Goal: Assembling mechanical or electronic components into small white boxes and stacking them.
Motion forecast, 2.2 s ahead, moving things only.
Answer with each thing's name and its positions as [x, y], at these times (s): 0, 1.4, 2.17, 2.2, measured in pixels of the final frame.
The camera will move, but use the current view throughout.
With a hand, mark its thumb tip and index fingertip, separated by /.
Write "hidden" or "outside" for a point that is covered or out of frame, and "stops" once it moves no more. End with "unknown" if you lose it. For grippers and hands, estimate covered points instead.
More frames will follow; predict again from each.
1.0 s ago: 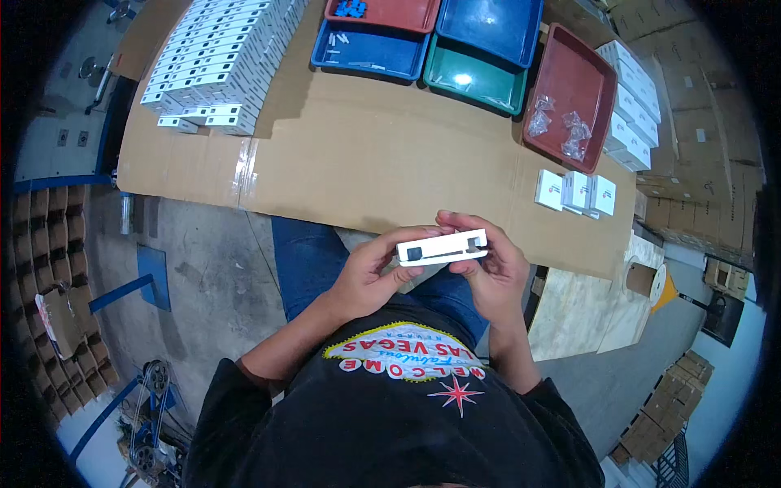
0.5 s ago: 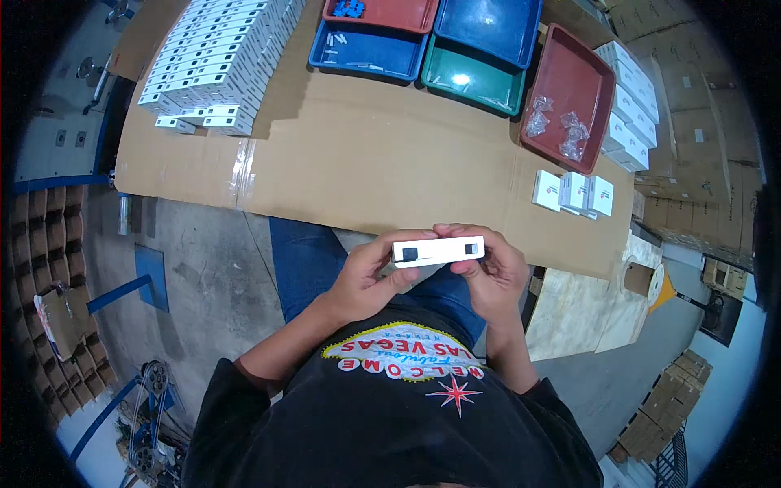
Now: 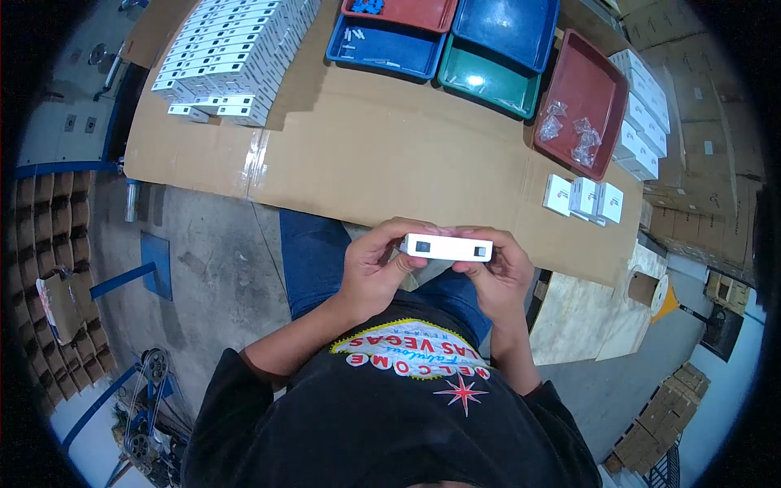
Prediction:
small white box: [448, 248] [238, 79] [205, 81] [204, 81]
left hand: [424, 261]/[425, 231] [313, 222]/[305, 215] [319, 220]/[311, 213] [319, 220]/[311, 213]
right hand: [450, 264]/[461, 234] [244, 95]/[250, 56] [211, 95]/[204, 79] [210, 94]/[202, 78]

